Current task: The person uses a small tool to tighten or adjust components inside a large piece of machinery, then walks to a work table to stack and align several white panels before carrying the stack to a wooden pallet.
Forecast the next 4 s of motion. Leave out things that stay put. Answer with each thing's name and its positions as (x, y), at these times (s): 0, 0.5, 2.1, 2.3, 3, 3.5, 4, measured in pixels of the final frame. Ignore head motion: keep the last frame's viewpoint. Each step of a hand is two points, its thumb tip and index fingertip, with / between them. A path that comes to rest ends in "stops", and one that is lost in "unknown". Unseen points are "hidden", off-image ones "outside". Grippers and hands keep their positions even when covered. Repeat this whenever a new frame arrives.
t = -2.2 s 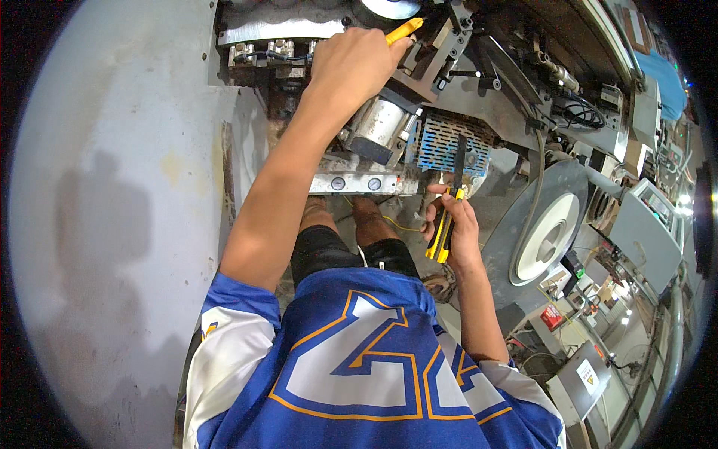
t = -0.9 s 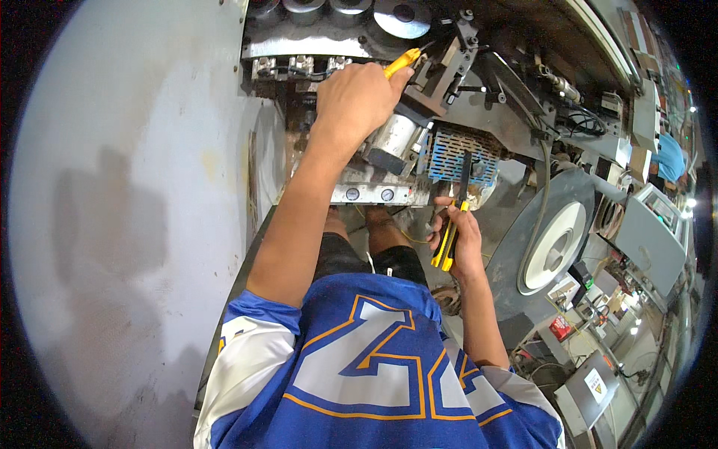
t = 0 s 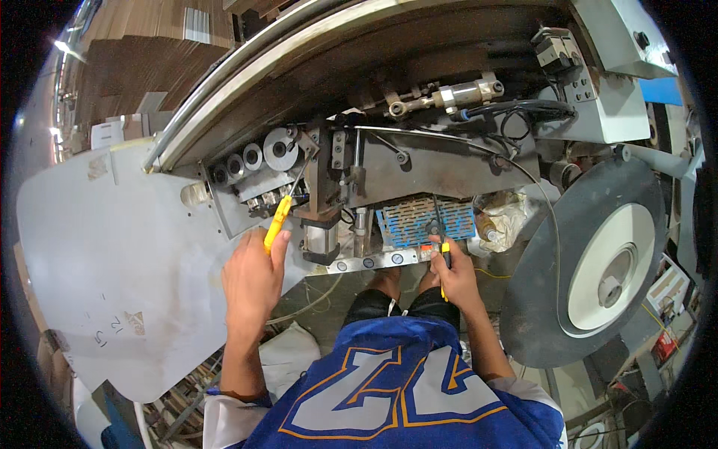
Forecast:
yellow-handled screwdriver: (283, 209) (294, 158) (266, 215) (282, 206) (303, 167) stops
yellow and black utility knife: (445, 254) (444, 251) (457, 285) (469, 302) (428, 324) (423, 314) (440, 294)
left hand: (284, 230)/(266, 243) (294, 173)/(257, 187) (274, 232)/(256, 237) (284, 224)/(276, 226) (299, 182)/(302, 186) (303, 184)/(293, 185) (302, 187)/(289, 190)
right hand: (434, 250)/(431, 238) (435, 252)/(434, 239) (447, 282)/(443, 269) (460, 294)/(456, 282) (417, 318)/(419, 303) (412, 308)/(412, 296) (429, 287)/(425, 274)

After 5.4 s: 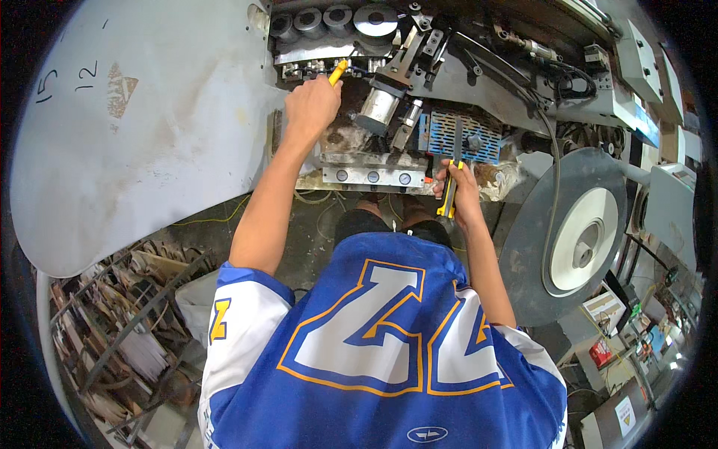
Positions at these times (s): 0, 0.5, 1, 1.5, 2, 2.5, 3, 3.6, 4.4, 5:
yellow-handled screwdriver: (339, 71) (328, 82) (308, 205) (326, 183) (331, 203) (280, 248) (375, 218) (319, 221) (414, 216) (370, 190)
yellow and black utility knife: (453, 177) (449, 178) (427, 172) (444, 170) (469, 180) (470, 178) (478, 177) (477, 187) (475, 190) (459, 186)
left hand: (339, 81)/(322, 88) (332, 96)/(317, 105) (311, 214)/(299, 223) (333, 190)/(323, 201) (331, 213)/(317, 213) (276, 258)/(253, 250) (350, 218)/(339, 212) (318, 232)/(296, 223) (403, 217)/(388, 210) (388, 201)/(378, 192)
right hand: (453, 162)/(443, 160) (448, 163)/(438, 161) (424, 157)/(416, 155) (439, 154)/(431, 152) (466, 165)/(461, 162) (469, 162)/(462, 159) (477, 163)/(470, 159) (483, 176)/(472, 170) (479, 173)/(470, 171) (460, 176)/(455, 173)

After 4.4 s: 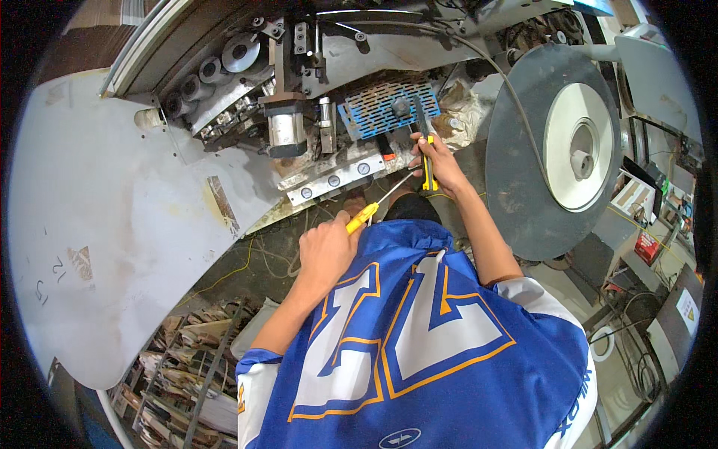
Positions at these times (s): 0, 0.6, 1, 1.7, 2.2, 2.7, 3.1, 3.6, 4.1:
yellow-handled screwdriver: (367, 213) (316, 208) (326, 211) (313, 251) (297, 244) (283, 245) (287, 238) (289, 244) (283, 243)
yellow and black utility knife: (427, 153) (404, 159) (335, 190) (315, 229) (300, 225) (291, 230) (295, 220) (297, 228) (291, 228)
left hand: (355, 220)/(340, 219) (336, 210)/(325, 205) (338, 210)/(329, 209) (319, 246)/(315, 248) (305, 239)/(301, 244) (293, 238)/(292, 247) (298, 233)/(293, 244) (299, 239)/(296, 248) (294, 239)/(290, 248)
right hand: (422, 135)/(414, 135) (400, 149)/(396, 147) (353, 140)/(362, 111) (388, 16)/(412, 3) (388, 22)/(408, 5) (382, 27)/(406, 14) (376, 32)/(406, 20) (375, 28)/(398, 20) (393, 27)/(384, 16)

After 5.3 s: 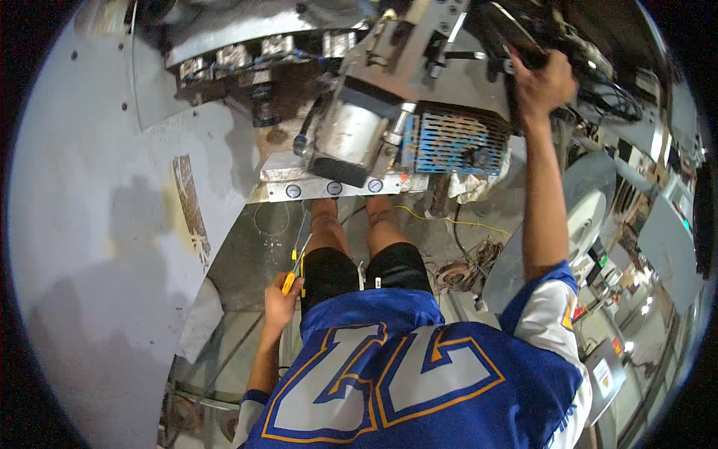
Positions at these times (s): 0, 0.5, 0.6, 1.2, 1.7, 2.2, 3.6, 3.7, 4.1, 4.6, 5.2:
yellow-handled screwdriver: (289, 281) (288, 279) (286, 279) (278, 275) (275, 274) (277, 273) (198, 180) stops
yellow and black utility knife: (298, 260) (291, 255) (291, 255) (283, 251) (279, 254) (291, 269) (419, 238) (426, 224) (413, 193) (426, 167) (424, 177)
yellow air blow gun with hose: hidden hidden hidden hidden hidden hidden (235, 311) (231, 306) (216, 345) (223, 367) (407, 349)
left hand: (300, 278)/(293, 281) (295, 275)/(289, 277) (295, 275)/(289, 278) (286, 270)/(281, 274) (283, 273)/(278, 275) (291, 285)/(285, 285) (222, 314)/(214, 306) (218, 312)/(208, 304) (213, 352)/(206, 347) (219, 371)/(212, 359) (389, 345)/(419, 341)
right hand: (507, 47)/(541, 50) (522, 54)/(552, 48) (521, 57)/(550, 49) (525, 62)/(550, 49) (526, 57)/(549, 47) (522, 63)/(552, 48) (412, 237)/(411, 230) (423, 220)/(417, 216) (417, 174)/(407, 181) (417, 162)/(427, 163) (362, 270)/(363, 262)

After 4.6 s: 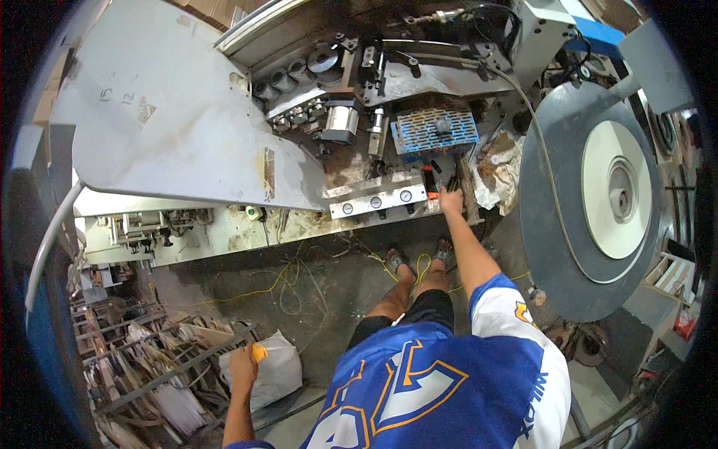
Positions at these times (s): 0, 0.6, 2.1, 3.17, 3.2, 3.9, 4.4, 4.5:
yellow air blow gun with hose: (257, 352) (396, 272) (274, 303) (440, 280) (451, 284) (491, 276) (337, 271) (326, 279)
left hand: (252, 355)/(250, 341) (377, 266)/(397, 247) (260, 296)/(274, 280) (443, 270)/(443, 266) (446, 275)/(447, 272) (487, 273)/(498, 266) (327, 263)/(338, 259) (313, 273)/(322, 269)
right hand: (442, 182)/(459, 188) (402, 273)/(406, 271) (395, 269)/(401, 261) (474, 277)/(471, 279) (474, 281)/(471, 282) (464, 275)/(462, 272) (484, 279)/(481, 278) (485, 283)/(482, 283)

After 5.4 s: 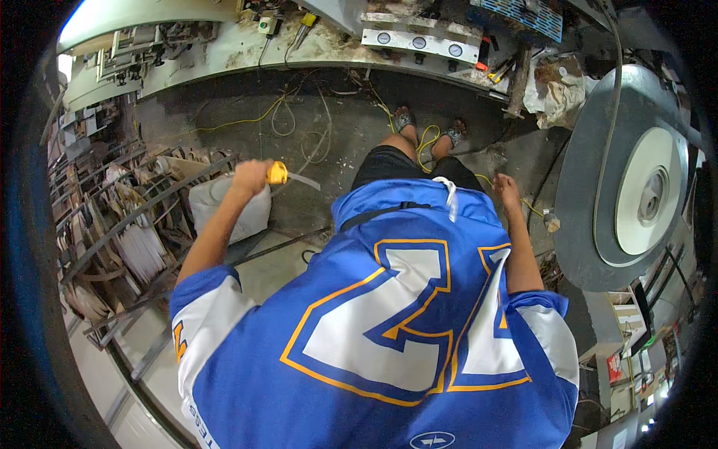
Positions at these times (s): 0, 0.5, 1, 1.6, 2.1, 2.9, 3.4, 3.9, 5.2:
yellow air blow gun with hose: (276, 173) (286, 257) (296, 158) (518, 207) (291, 88) (493, 155) (395, 155) (450, 93) (203, 86)
left hand: (266, 175)/(272, 166) (294, 262)/(289, 251) (286, 158)/(293, 143) (518, 183)/(526, 186) (289, 74)/(312, 68) (497, 157)/(518, 144) (345, 89)/(347, 85) (388, 90)/(385, 87) (217, 62)/(222, 60)
right hand: (499, 171)/(495, 171) (494, 175)/(491, 176) (496, 158)/(494, 160) (496, 178)/(493, 176) (492, 175)/(491, 173) (473, 145)/(469, 115) (451, 143)/(444, 119) (487, 112)/(489, 96) (449, 135)/(454, 106)

